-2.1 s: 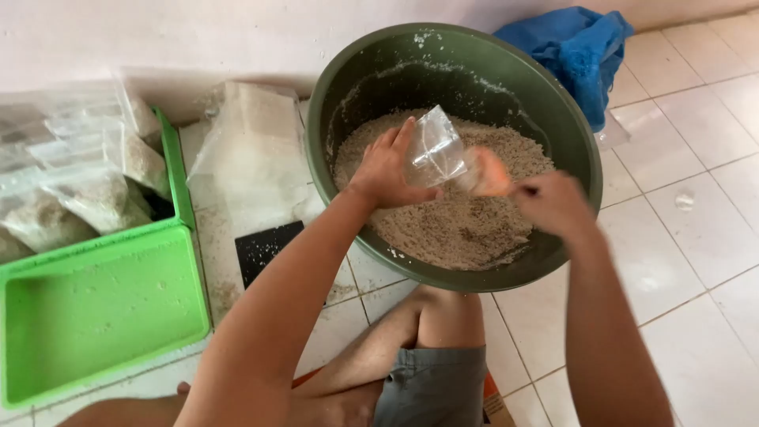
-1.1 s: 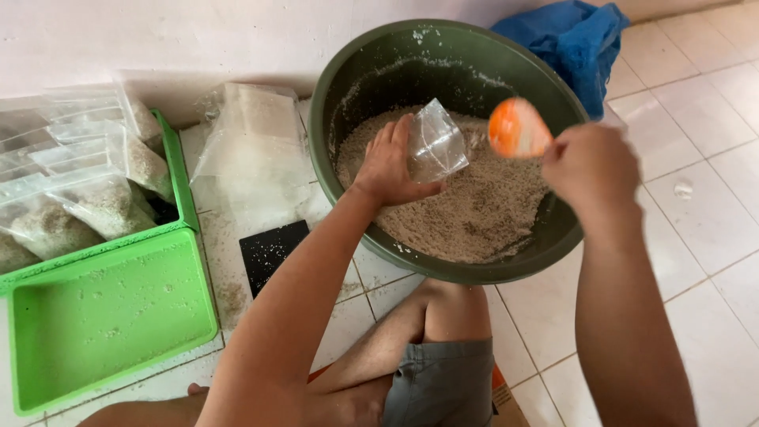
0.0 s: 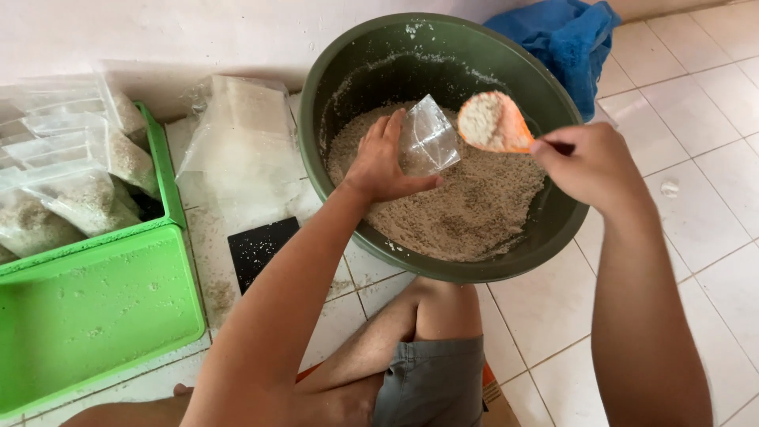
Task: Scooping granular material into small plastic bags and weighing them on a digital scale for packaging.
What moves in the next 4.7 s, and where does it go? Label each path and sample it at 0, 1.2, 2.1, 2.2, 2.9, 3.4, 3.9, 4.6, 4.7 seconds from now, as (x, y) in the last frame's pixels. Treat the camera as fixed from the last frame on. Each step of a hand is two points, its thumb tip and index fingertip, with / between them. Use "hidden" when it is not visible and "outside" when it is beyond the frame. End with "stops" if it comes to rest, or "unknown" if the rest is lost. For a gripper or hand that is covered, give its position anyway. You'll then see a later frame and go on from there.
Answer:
orange plastic spoon: (505, 128) (454, 206) (457, 120) (448, 122) (442, 157) (425, 207) (470, 137) (418, 102) (411, 104)
small clear zip bag: (427, 141) (423, 137) (420, 134) (418, 133) (369, 137) (375, 137) (375, 137) (383, 134) (385, 134)
left hand: (440, 184)/(399, 112) (442, 181)/(400, 114) (434, 173)/(380, 95) (434, 171)/(380, 94) (384, 170)/(349, 106) (396, 173)/(353, 109) (393, 175)/(350, 112) (397, 171)/(330, 97) (397, 172)/(331, 97)
right hand: (542, 153)/(541, 149) (467, 201)/(486, 218) (478, 136)/(487, 147) (469, 134)/(479, 147) (468, 176)/(469, 180) (440, 204)/(461, 220) (497, 161)/(495, 158) (455, 119)/(454, 130) (448, 127)/(451, 136)

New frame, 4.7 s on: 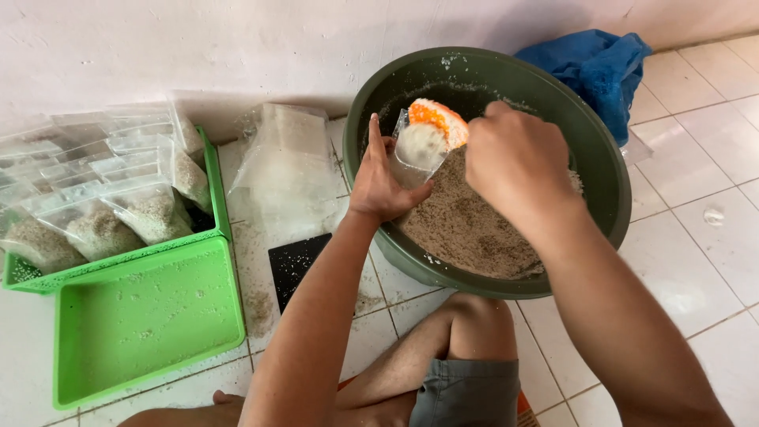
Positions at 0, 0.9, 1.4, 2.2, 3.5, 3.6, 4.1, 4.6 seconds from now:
orange plastic spoon: (447, 125) (440, 196) (493, 118) (443, 130) (483, 111) (470, 113) (443, 132) (465, 176)
right hand: (480, 145)/(483, 153) (456, 194)/(463, 206) (525, 144)/(527, 140) (478, 152)/(483, 154) (522, 139)/(522, 131) (502, 142)/(496, 136) (478, 154)/(483, 154) (490, 186)/(496, 191)

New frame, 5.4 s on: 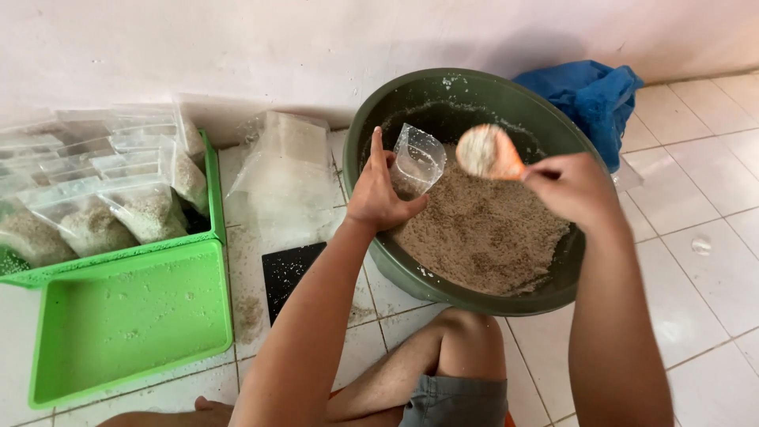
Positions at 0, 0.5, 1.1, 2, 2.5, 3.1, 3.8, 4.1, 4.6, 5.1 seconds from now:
orange plastic spoon: (499, 158) (452, 145) (478, 190) (491, 150) (437, 144) (479, 199) (472, 210) (462, 221) (466, 229) (473, 140)
small clear zip bag: (416, 163) (417, 164) (416, 166) (415, 161) (415, 163) (413, 170) (387, 170) (393, 171) (398, 169) (402, 167)
left hand: (423, 201)/(372, 132) (424, 199)/(373, 130) (424, 204)/(372, 134) (421, 196)/(370, 130) (421, 196)/(370, 129) (420, 202)/(400, 152) (399, 196)/(370, 145) (406, 198)/(370, 144) stops
right hand: (529, 180)/(523, 178) (477, 170)/(484, 176) (500, 203)/(503, 207) (524, 175)/(521, 172) (477, 163)/(481, 173) (498, 207)/(507, 227) (491, 216)/(491, 217) (485, 231)/(485, 235) (485, 231)/(490, 249) (499, 169)/(497, 163)

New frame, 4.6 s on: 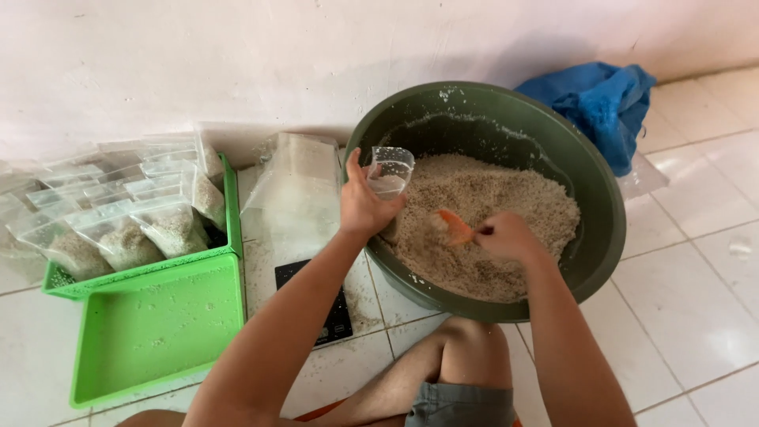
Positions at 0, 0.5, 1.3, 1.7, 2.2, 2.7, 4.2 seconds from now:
orange plastic spoon: (459, 229) (449, 140) (410, 150) (467, 243) (461, 258) stops
small clear zip bag: (389, 173) (395, 170) (396, 171) (393, 174) (391, 172) (422, 186) (310, 286)
left hand: (401, 198)/(357, 152) (401, 198)/(360, 150) (400, 199)/(355, 148) (397, 199)/(360, 152) (396, 199)/(358, 152) (387, 205)/(366, 150) (285, 295)/(281, 291)
right hand: (479, 230)/(486, 247) (479, 167)/(479, 162) (447, 165)/(448, 166) (493, 237)/(496, 248) (428, 211)/(439, 173) (452, 175)/(449, 175) (328, 267)/(328, 269)

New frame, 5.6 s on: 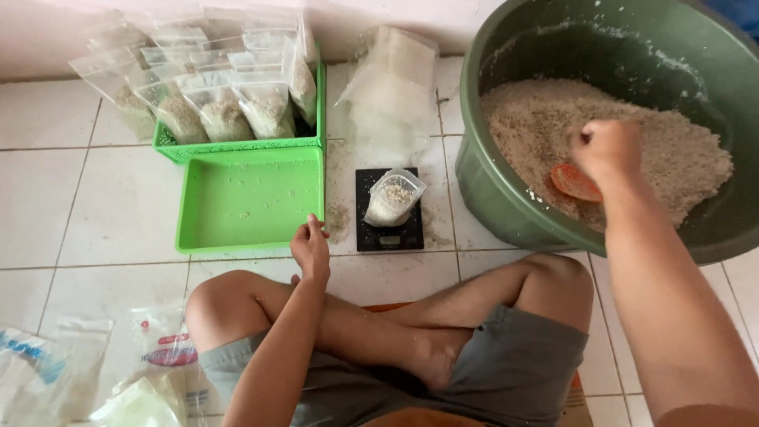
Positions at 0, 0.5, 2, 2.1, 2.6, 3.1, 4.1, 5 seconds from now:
orange plastic spoon: (581, 185) (576, 180) (565, 182) stops
small clear zip bag: (393, 198) (393, 198) (390, 183) (389, 185) (388, 193) (383, 195) stops
left hand: (310, 218)/(326, 228) (304, 219)/(319, 224) (389, 207)/(366, 141) (389, 204)/(367, 142) (383, 194)/(374, 153) (366, 192)/(367, 181) (360, 186)/(361, 184) (368, 193)/(369, 192)
right hand: (577, 133)/(583, 146) (584, 190)/(609, 184) (397, 193)/(400, 163) (391, 204)/(397, 165) (393, 197)/(395, 174) (396, 192)/(393, 188) (395, 197)/(394, 188) (395, 197)/(390, 194)

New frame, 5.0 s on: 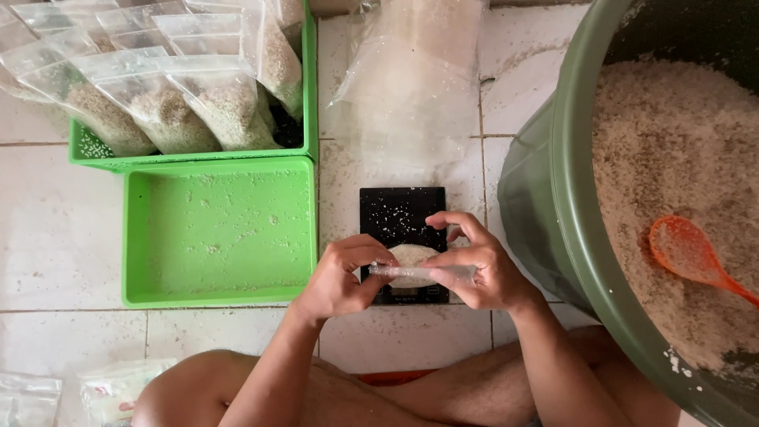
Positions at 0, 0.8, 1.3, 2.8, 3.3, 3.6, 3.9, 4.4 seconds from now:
left hand: (391, 268)/(393, 268) (402, 269)/(389, 225) (403, 269)/(397, 234) (406, 260)/(393, 224) (409, 257)/(386, 229) (411, 258)/(388, 231) (413, 260)/(391, 236) (415, 263)/(393, 238)
right hand: (431, 272)/(424, 268) (418, 275)/(424, 265) (418, 274)/(419, 268) (435, 258)/(437, 255) (443, 256)/(446, 250) (445, 256)/(450, 255) (431, 261)/(434, 256) (426, 261)/(431, 261)

